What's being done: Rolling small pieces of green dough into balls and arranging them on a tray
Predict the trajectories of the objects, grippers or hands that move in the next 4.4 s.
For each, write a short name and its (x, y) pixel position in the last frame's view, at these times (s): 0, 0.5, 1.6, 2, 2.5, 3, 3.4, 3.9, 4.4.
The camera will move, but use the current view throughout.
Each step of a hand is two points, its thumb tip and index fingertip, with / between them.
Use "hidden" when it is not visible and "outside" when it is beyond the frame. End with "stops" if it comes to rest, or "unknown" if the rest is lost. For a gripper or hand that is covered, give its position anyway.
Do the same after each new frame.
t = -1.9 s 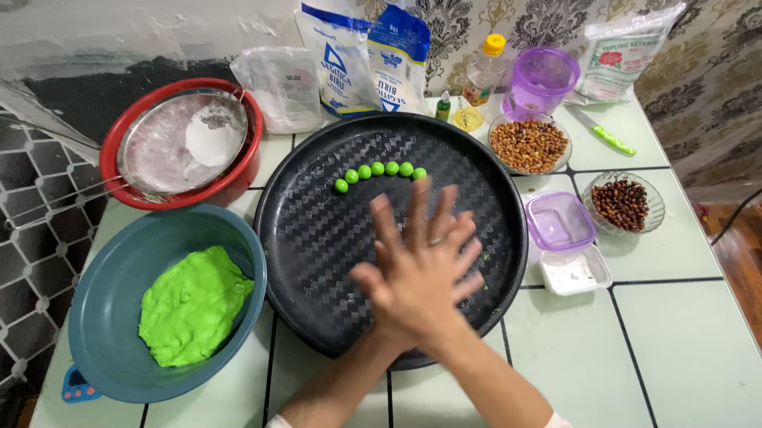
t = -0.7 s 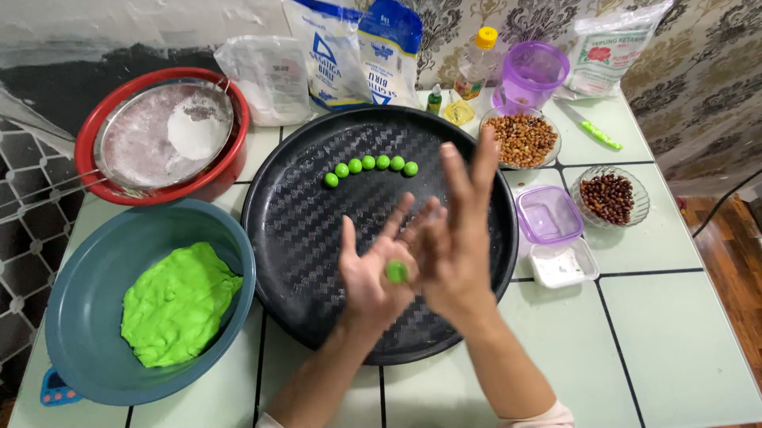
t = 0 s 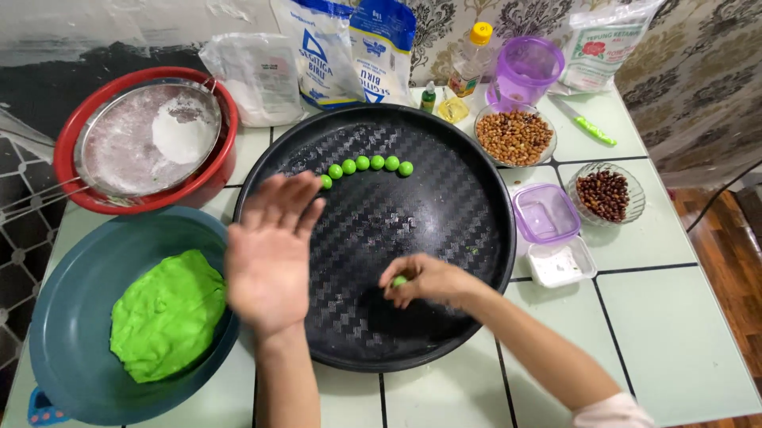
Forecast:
small green dough ball: (399, 283) (423, 175) (417, 176) stops
left hand: (230, 231)/(275, 177) (246, 260)/(251, 211) (261, 260)/(270, 255) (409, 262)/(407, 271) (453, 291)/(448, 256) (394, 213)/(404, 201) (198, 313)/(198, 276) (218, 299)/(227, 281) (196, 313)/(200, 299)
right hand: (390, 297)/(381, 286) (426, 188)/(417, 166) (415, 193)/(416, 157) (495, 193)/(494, 191) (503, 194)/(527, 225) (442, 226)/(431, 213) (342, 283)/(330, 286) (204, 277)/(192, 261) (211, 278)/(195, 265)

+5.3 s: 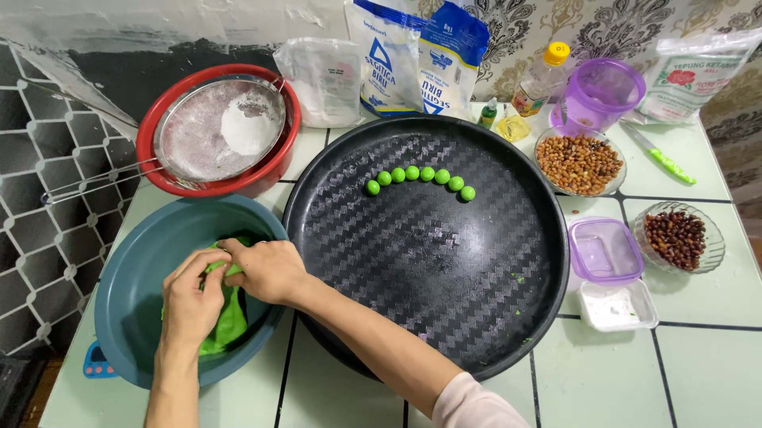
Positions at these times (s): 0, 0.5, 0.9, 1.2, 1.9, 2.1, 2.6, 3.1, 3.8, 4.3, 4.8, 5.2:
small piece of green dough: (218, 269) (206, 266) (135, 266) (147, 277) (190, 253) (171, 261) (347, 239) (361, 247) (399, 253) (423, 238) (443, 201) (413, 220)
left hand: (224, 265)/(233, 258) (218, 263)/(220, 256) (128, 259)/(127, 245) (104, 285)/(161, 278) (193, 250)/(185, 225) (157, 258)/(182, 252) (290, 246)/(361, 247) (319, 241)/(370, 263) (393, 252)/(406, 246) (435, 248)/(395, 182) (423, 208)/(437, 178) (400, 208)/(423, 209)
right hand: (228, 282)/(225, 246) (232, 277)/(238, 263) (240, 284)/(230, 272) (229, 312)/(222, 266) (243, 261)/(241, 257) (265, 261)/(244, 246) (411, 233)/(391, 222) (379, 257)/(373, 211) (406, 265)/(375, 268) (422, 243)/(435, 192) (495, 203)/(460, 168) (465, 220)/(455, 188)

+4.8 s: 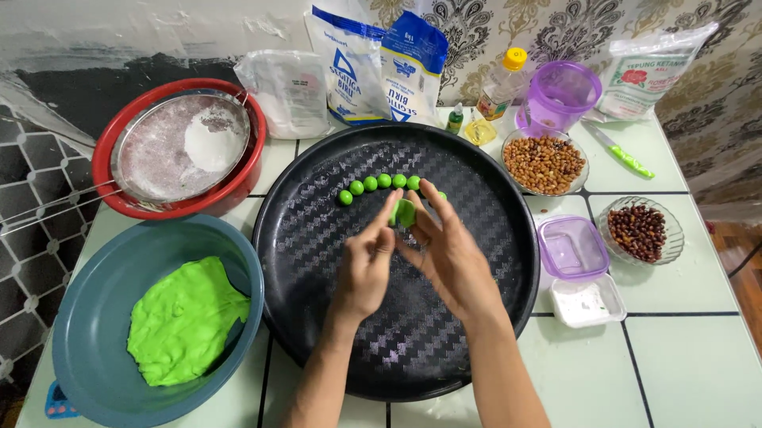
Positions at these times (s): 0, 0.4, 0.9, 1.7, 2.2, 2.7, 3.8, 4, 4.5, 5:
small piece of green dough: (404, 213) (375, 234) (413, 245) (414, 254) (424, 246) (456, 224) (411, 242) (425, 211) (421, 233) (407, 244)
left hand: (384, 222)/(399, 190) (361, 222)/(386, 221) (423, 250)/(417, 238) (404, 245)/(411, 240) (407, 252)/(411, 238) (186, 252)/(189, 257) (401, 247)/(414, 235) (418, 246)/(420, 197) (396, 299)/(424, 203) (370, 235)/(407, 239)
right hand: (451, 215)/(420, 179) (427, 231)/(417, 199) (417, 233)/(408, 198) (395, 265)/(387, 215) (405, 252)/(406, 210) (464, 208)/(444, 206) (431, 239)/(432, 210) (454, 230)/(434, 190) (415, 246)/(420, 195) (428, 248)/(431, 210)

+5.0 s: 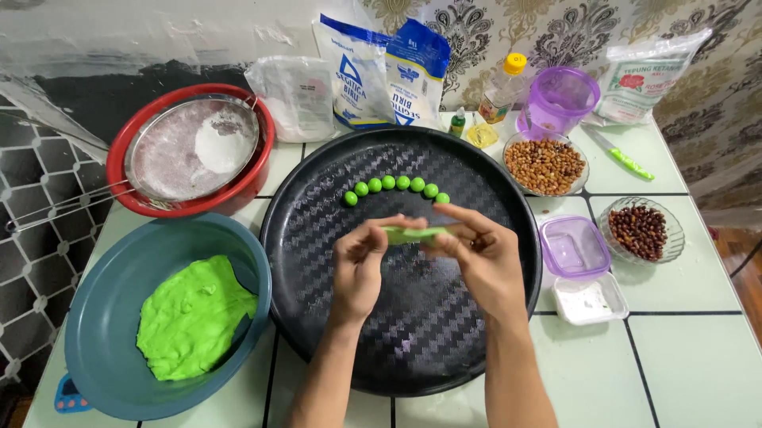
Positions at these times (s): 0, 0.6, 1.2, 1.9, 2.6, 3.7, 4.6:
small piece of green dough: (412, 234) (410, 236) (424, 222) (424, 216) (376, 208) (429, 238) (421, 228)
left hand: (376, 225)/(412, 229) (394, 255)/(433, 228) (407, 224)/(424, 215) (421, 273)/(415, 183) (366, 206)/(383, 189) (418, 233)/(422, 225) (429, 237)/(409, 184)
right hand: (432, 239)/(435, 202) (407, 246)/(397, 202) (443, 221)/(445, 182) (426, 236)/(436, 175) (453, 241)/(426, 195) (441, 231)/(441, 192) (424, 241)/(425, 181)

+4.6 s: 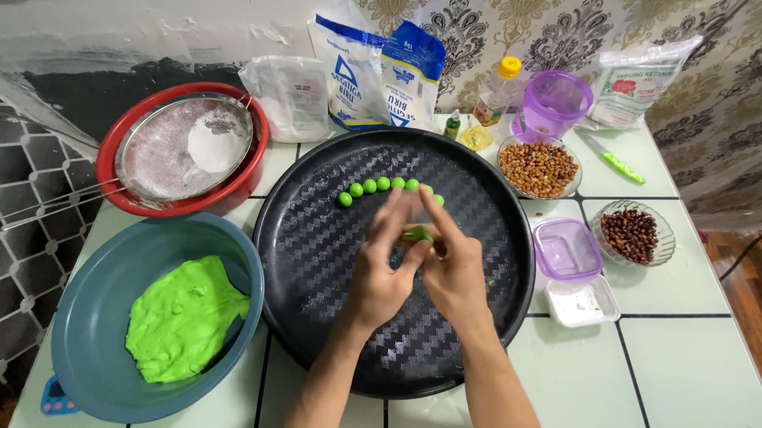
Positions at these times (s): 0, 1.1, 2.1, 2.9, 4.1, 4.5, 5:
small piece of green dough: (418, 234) (429, 239) (401, 232) hidden (414, 277) (423, 266) (433, 254)
left hand: (426, 243)/(406, 190) (424, 259)/(385, 183) (390, 225)/(414, 218) (516, 337)/(493, 237) (423, 300)/(431, 197) (485, 368)/(463, 248) (441, 259)/(456, 204)
right hand: (420, 248)/(422, 187) (430, 250)/(431, 183) (455, 209)/(449, 181) (523, 199)/(480, 170) (460, 260)/(439, 215) (513, 213)/(490, 163) (507, 231)/(543, 182)

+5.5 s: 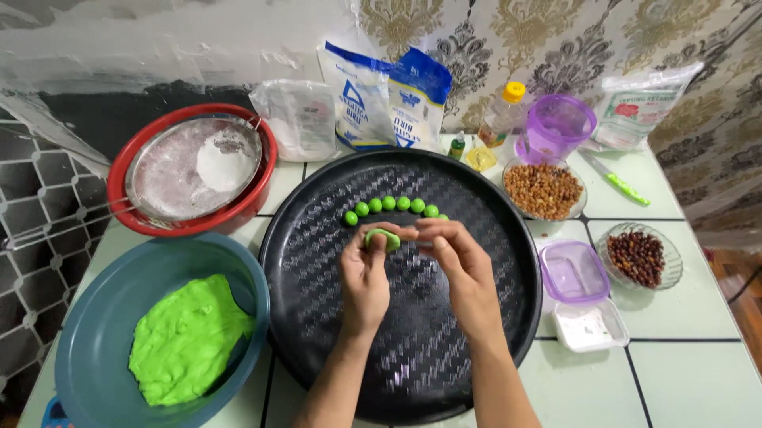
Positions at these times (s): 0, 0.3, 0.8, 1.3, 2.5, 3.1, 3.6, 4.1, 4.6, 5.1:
small piece of green dough: (381, 239) (415, 240) (434, 256) (388, 228) (409, 246) (428, 254) (415, 261) (370, 255) (550, 299) hidden
left hand: (379, 233)/(402, 231) (392, 254)/(446, 234) (427, 258)/(436, 246) (388, 226)/(391, 204) (409, 246)/(425, 213) (415, 248)/(432, 246) (426, 267)/(437, 244) (357, 246)/(388, 257) outside/(533, 296) (442, 384)/(430, 246)
right hand: (441, 238)/(419, 233) (426, 242)/(432, 200) (430, 266)/(451, 216) (435, 265)/(424, 220) (442, 250)/(433, 210) (422, 262)/(428, 216) (451, 285)/(447, 208) (428, 256)/(416, 230) (575, 242)/(542, 196) (494, 245)/(475, 221)

